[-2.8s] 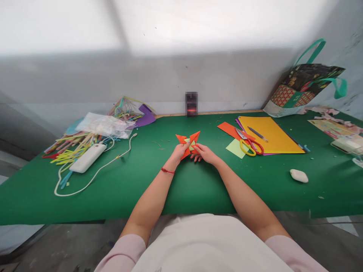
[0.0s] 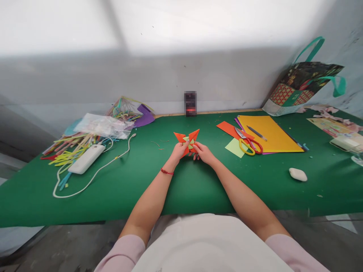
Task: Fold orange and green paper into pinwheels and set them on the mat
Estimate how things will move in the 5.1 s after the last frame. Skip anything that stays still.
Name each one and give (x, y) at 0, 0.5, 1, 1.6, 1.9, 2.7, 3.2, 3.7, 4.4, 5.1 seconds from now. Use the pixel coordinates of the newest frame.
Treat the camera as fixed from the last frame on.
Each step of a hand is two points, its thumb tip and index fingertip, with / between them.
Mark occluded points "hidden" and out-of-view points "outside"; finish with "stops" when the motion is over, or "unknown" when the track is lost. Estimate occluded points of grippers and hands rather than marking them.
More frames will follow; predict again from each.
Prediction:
orange and green paper pinwheel: (188, 141) (189, 140) (191, 142) (191, 142) (192, 141) (195, 136) (196, 137) (195, 137) stops
left hand: (192, 139)/(192, 148) (191, 140)/(189, 146) (193, 140)/(191, 147) (194, 140)/(194, 147) (191, 138)/(193, 144) (199, 142)/(200, 149) (198, 141)/(197, 150) (198, 143)/(196, 151) stops
right hand: (192, 146)/(188, 144) (192, 143)/(194, 146) (191, 144)/(192, 148) (192, 146)/(194, 148) (193, 144)/(196, 147) (197, 138)/(197, 143) (197, 139)/(196, 144) stops

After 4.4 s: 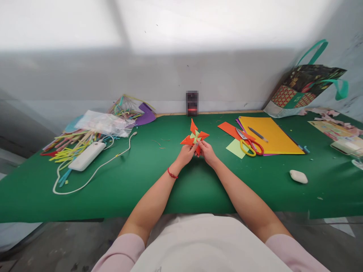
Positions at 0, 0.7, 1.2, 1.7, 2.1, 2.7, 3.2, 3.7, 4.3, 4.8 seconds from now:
left hand: (200, 142)/(198, 153) (200, 144)/(198, 153) (195, 140)/(196, 151) (192, 139)/(195, 149) (203, 146)/(203, 142) (192, 139)/(192, 140) (194, 139)/(195, 143) (194, 138)/(194, 147) stops
right hand: (196, 140)/(196, 145) (197, 141)/(196, 146) (195, 141)/(195, 146) (191, 146)/(191, 148) (198, 140)/(198, 144) stops

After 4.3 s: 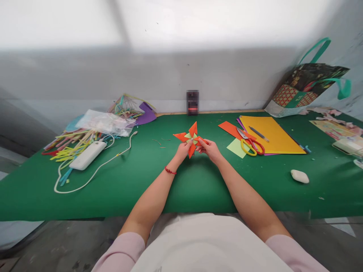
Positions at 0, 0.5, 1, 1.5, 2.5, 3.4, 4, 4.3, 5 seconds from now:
left hand: (195, 138)/(195, 146) (195, 137)/(195, 148) (195, 140)/(197, 144) (197, 145)/(198, 147) (198, 146)/(197, 152) (198, 144)/(197, 151) (198, 144)/(197, 151) (198, 144)/(198, 151) (196, 139)/(196, 148)
right hand: (199, 140)/(199, 145) (198, 140)/(199, 145) (198, 142)/(196, 146) (197, 147)/(197, 151) (196, 144)/(197, 154) (195, 143)/(198, 151) (195, 143)/(198, 151) (196, 142)/(199, 151) (202, 140)/(201, 148)

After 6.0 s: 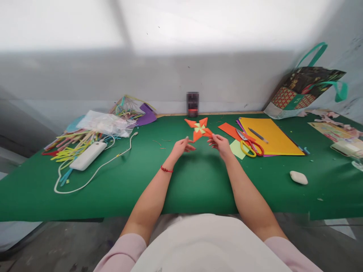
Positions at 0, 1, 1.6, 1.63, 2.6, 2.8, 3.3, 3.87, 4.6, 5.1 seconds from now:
orange and green paper pinwheel: (199, 128) (201, 178) (204, 128) (204, 128) (207, 118) (201, 119) (201, 112) (212, 114) stops
left hand: (189, 136)/(193, 144) (160, 132)/(168, 135) (160, 132)/(169, 134) (160, 132)/(169, 134) (163, 133)/(171, 136) (160, 133)/(169, 135) (159, 133)/(167, 135) (159, 133)/(168, 135) (191, 145)/(190, 150) (200, 153)/(201, 156)
right hand: (211, 133)/(210, 139) (206, 163)/(212, 166) (201, 145)/(201, 143) (202, 144)/(201, 143) (214, 127)/(211, 129) (212, 125)/(211, 129) (207, 134)/(204, 137) (206, 140)/(202, 140) (226, 142)/(225, 138) (236, 143)/(244, 137)

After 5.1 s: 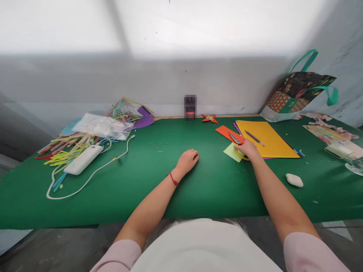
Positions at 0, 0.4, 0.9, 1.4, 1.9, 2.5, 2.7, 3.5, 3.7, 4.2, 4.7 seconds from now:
scissors with red and yellow handles: (240, 145) (205, 144) (182, 148) (171, 144) stops
stack of colored paper with yellow top sheet: (265, 139) (265, 139) (265, 139) (265, 139) (265, 139) (265, 139) (265, 139) (268, 136) (259, 125) (215, 130) (206, 143)
slim gray craft knife: (254, 138) (254, 138) (254, 138) (254, 138) (254, 138) (258, 137) (260, 138) (269, 134) (278, 130) (261, 138) (258, 142)
left hand: (197, 157)/(199, 160) (192, 147)/(196, 148) (178, 143)/(181, 144) (164, 144)/(167, 143) (239, 151)/(239, 145) (240, 136)/(241, 138) (245, 133)/(247, 136) unknown
right hand: (234, 146)/(241, 140) (201, 145)/(206, 135) (189, 152)/(187, 145) (220, 146)/(216, 144) (253, 140)/(253, 136) (253, 142)/(251, 140) (253, 143)/(253, 140) (267, 139)/(260, 135) (272, 137)/(265, 133) (257, 139)/(254, 138) (224, 141)/(228, 139)

